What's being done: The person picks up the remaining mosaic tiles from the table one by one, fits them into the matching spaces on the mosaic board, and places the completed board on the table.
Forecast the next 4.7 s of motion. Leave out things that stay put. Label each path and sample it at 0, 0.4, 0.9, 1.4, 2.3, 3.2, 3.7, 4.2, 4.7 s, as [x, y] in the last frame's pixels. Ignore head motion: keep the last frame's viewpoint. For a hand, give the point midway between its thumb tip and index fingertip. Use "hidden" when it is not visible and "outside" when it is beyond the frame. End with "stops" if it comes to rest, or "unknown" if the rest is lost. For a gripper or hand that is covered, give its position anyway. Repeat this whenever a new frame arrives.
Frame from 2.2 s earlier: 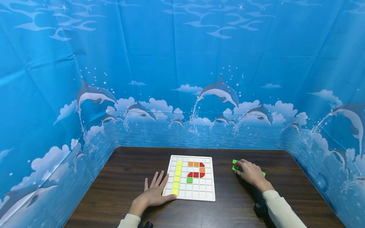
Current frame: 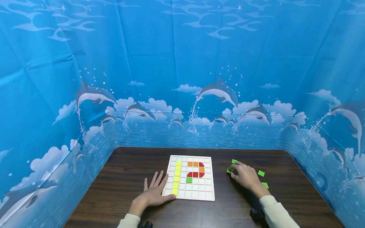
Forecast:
green square tile: [229, 171] [227, 171] [223, 173] [217, 175] [203, 179] [190, 185] stops
right hand: [226, 172] [224, 173] [219, 175] [212, 177] [198, 181] [185, 188] [184, 189] stops

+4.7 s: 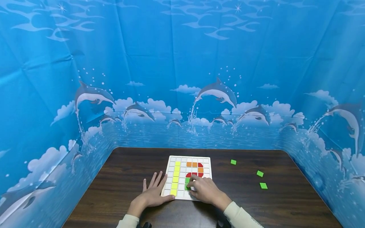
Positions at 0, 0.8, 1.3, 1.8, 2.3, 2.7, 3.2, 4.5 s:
right hand: [183, 191] [190, 185] [202, 179] [215, 172] [226, 166] stops

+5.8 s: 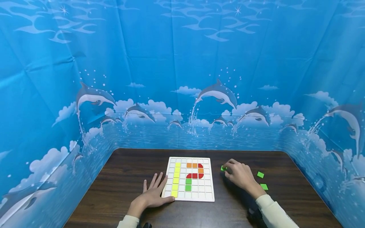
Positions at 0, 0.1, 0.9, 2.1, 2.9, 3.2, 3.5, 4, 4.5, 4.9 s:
green square tile: [224, 168] [222, 169] [212, 174] [196, 185] [188, 194] stops
right hand: [220, 171] [218, 172] [208, 177] [191, 188] [184, 196] [185, 198] [185, 198] [185, 200] [186, 201] [192, 195]

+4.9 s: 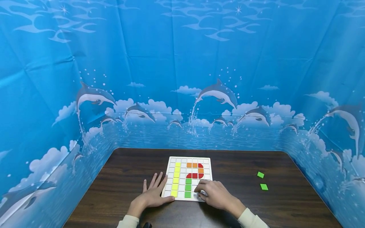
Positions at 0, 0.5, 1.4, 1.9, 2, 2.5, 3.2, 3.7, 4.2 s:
right hand: [192, 195] [209, 188] [245, 186] [255, 186] [256, 187] [257, 188] stops

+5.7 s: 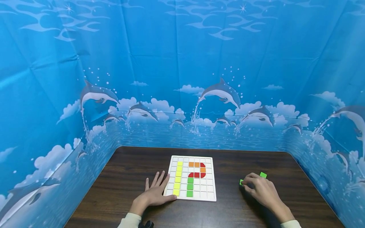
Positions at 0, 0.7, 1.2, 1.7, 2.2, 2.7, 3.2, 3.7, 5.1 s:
green square tile: [242, 182] [230, 182] [221, 183] [212, 185] [203, 187] [197, 191] [197, 193] stops
right hand: [239, 187] [227, 186] [217, 187] [207, 189] [199, 191] [193, 194] [192, 197] [192, 198] [218, 185]

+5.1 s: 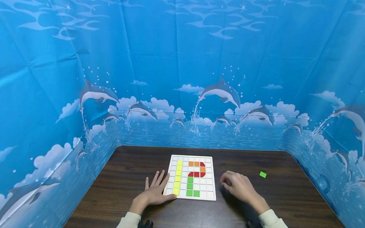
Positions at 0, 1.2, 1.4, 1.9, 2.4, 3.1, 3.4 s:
green square tile: [263, 175] [263, 175] [263, 174] [262, 176] [261, 175] [247, 173] [239, 172]
right hand: [218, 184] [256, 173] [258, 172] [258, 177] [257, 176] [242, 176] [235, 176]

